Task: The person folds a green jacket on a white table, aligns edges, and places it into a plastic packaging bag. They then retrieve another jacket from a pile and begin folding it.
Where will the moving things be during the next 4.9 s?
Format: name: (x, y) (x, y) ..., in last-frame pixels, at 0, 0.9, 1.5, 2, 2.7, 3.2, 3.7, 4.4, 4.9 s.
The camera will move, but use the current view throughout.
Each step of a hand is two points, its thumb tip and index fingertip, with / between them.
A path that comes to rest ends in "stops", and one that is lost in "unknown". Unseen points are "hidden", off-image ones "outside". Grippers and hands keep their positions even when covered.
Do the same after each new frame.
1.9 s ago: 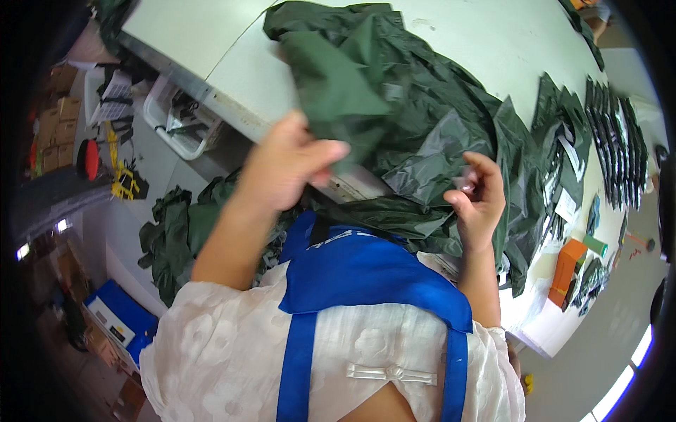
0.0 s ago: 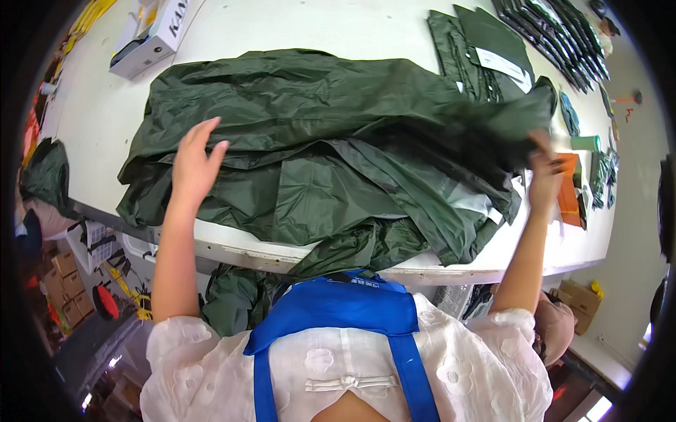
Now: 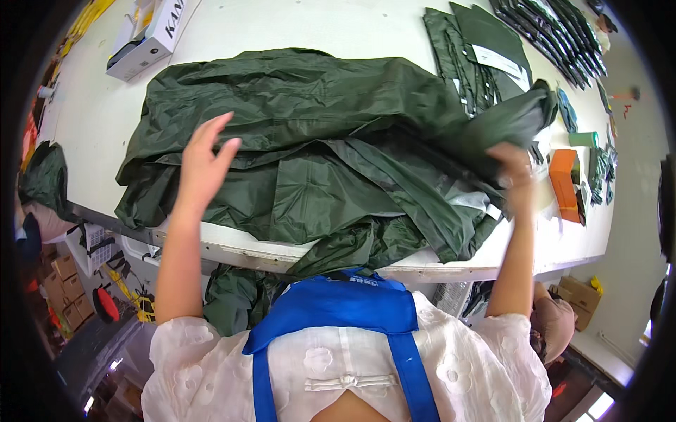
green hooded rain jacket: (317, 148) (334, 164) (327, 174) (298, 152) (279, 145) (251, 160) (313, 147) (295, 114) (281, 140)
small thread snips: hidden (416, 283) (409, 288) (380, 172) (428, 55) (502, 100) (464, 93) (362, 59) (351, 65)
left hand: (235, 142)/(230, 113) (401, 213)/(415, 204) (403, 264)/(421, 213) (240, 151)/(232, 112) (222, 134)/(222, 115) (133, 26)/(129, 11) (327, 97)/(320, 83) (346, 79)/(340, 81) (240, 134)/(219, 134)
right hand: (514, 167)/(508, 148) (428, 256)/(427, 247) (428, 252)/(447, 225) (400, 146)/(396, 114) (410, 59)/(404, 65) (475, 116)/(463, 115) (464, 100)/(460, 83) (356, 59)/(327, 52) (349, 80)/(332, 81)

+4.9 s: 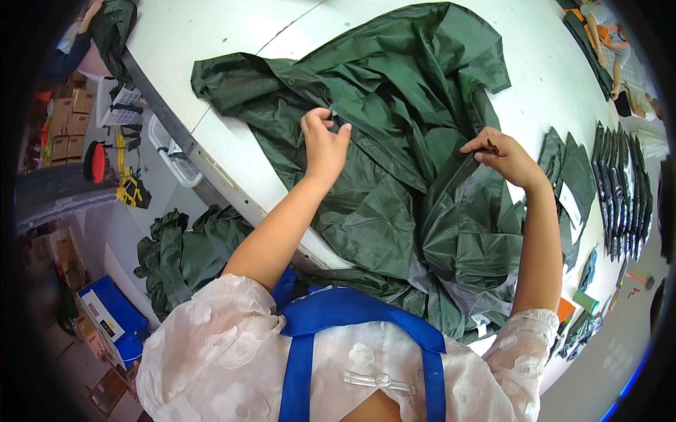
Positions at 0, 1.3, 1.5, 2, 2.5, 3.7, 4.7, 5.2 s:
green hooded rain jacket: (391, 164) (379, 200) (380, 202) (379, 204) (382, 208) (411, 194) (407, 193) (424, 219)
small thread snips: (489, 150) (411, 190) (434, 166) (415, 184) (434, 205) (536, 164) hidden hidden
left hand: (352, 127)/(334, 112) (370, 180)/(371, 164) (364, 179)/(358, 162) (374, 177)/(369, 161) (378, 184)/(374, 182) (350, 188)/(331, 181) (304, 67)/(307, 59) (297, 54)/(299, 47)
right hand: (479, 159)/(466, 149) (388, 185)/(393, 178) (401, 167)/(400, 168) (388, 182)/(394, 180) (407, 195)/(415, 168) (514, 174)/(521, 173) (482, 288)/(505, 267) (477, 318)/(488, 312)

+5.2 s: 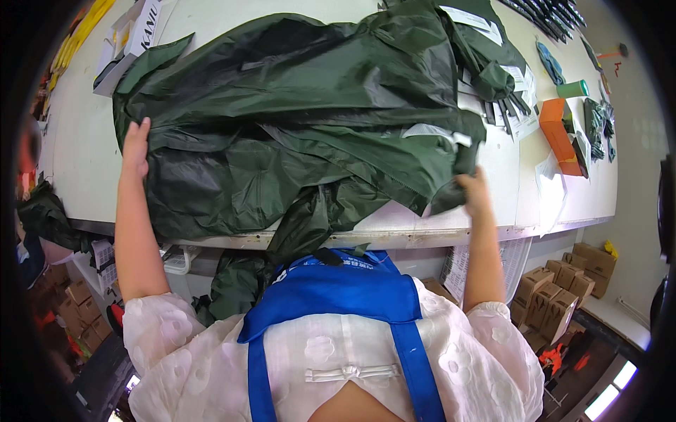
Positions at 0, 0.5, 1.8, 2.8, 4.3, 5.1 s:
green hooded rain jacket: (306, 132) (275, 159) (297, 169) (301, 158) (266, 176) (231, 169)
left hand: (145, 120)/(147, 115) (173, 149)/(168, 127) (146, 168)/(134, 166) (354, 175)/(347, 167) (209, 218)/(208, 215) (201, 172)/(198, 175)
right hand: (466, 175)/(477, 163) (422, 145)/(427, 123) (446, 174)/(454, 170) (441, 169)/(443, 168) (370, 156)/(376, 153) (219, 204)/(213, 199)

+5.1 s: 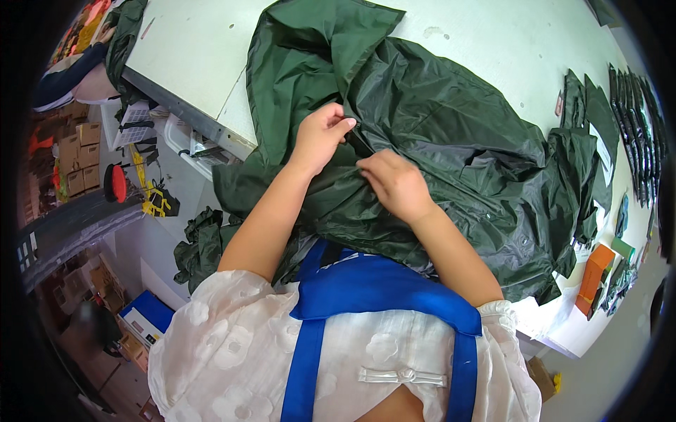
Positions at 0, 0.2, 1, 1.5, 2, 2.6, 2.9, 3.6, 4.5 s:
green hooded rain jacket: (412, 158) (409, 151) (421, 167) (444, 169) (461, 189) (461, 189) (461, 189) (441, 167) (399, 182)
small thread snips: (559, 103) (559, 103) (563, 100) (553, 147) (532, 204) (481, 185) (480, 183) hidden hidden
left hand: (354, 123)/(347, 124) (353, 133)/(350, 135) (318, 167)/(312, 140) (453, 177)/(470, 158) (463, 180)/(464, 170) (467, 178)/(465, 175) (468, 179)/(466, 176) (273, 47)/(264, 22) (266, 69)/(257, 79)
right hand: (365, 176)/(364, 168) (371, 158)/(375, 149) (546, 98)/(559, 95) (556, 108)/(559, 105) (538, 203)/(535, 180) (486, 195)/(492, 180) (485, 193)/(488, 180) (595, 179)/(595, 175) (600, 261)/(599, 258)

